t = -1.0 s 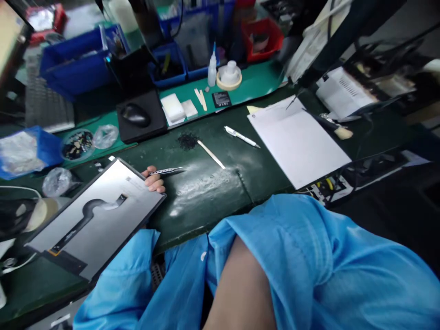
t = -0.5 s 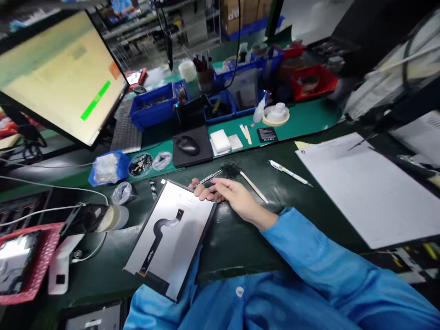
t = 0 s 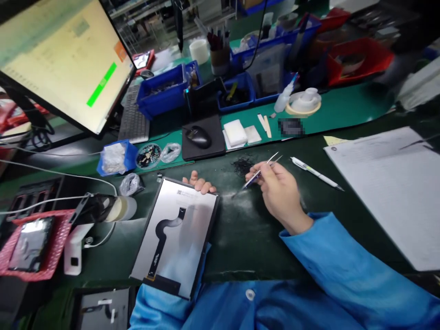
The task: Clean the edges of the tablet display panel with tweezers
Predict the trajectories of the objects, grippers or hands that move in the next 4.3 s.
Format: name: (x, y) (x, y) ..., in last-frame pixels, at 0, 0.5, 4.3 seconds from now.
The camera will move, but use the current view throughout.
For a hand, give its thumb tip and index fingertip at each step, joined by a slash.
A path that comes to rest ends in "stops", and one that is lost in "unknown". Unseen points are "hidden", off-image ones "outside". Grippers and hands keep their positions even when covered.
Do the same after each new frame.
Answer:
tablet display panel with ribbon cable: (175, 237) (187, 246) (206, 248)
metal tweezers: (260, 171) (234, 206) (239, 196)
left hand: (184, 177)/(196, 175) (179, 184)/(191, 193) (189, 186)/(204, 197)
right hand: (259, 163)/(250, 170) (217, 217)/(218, 211) (230, 210)/(231, 211)

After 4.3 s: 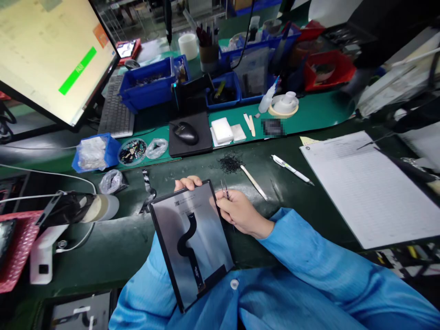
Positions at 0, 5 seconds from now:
metal tweezers: (225, 192) (222, 202)

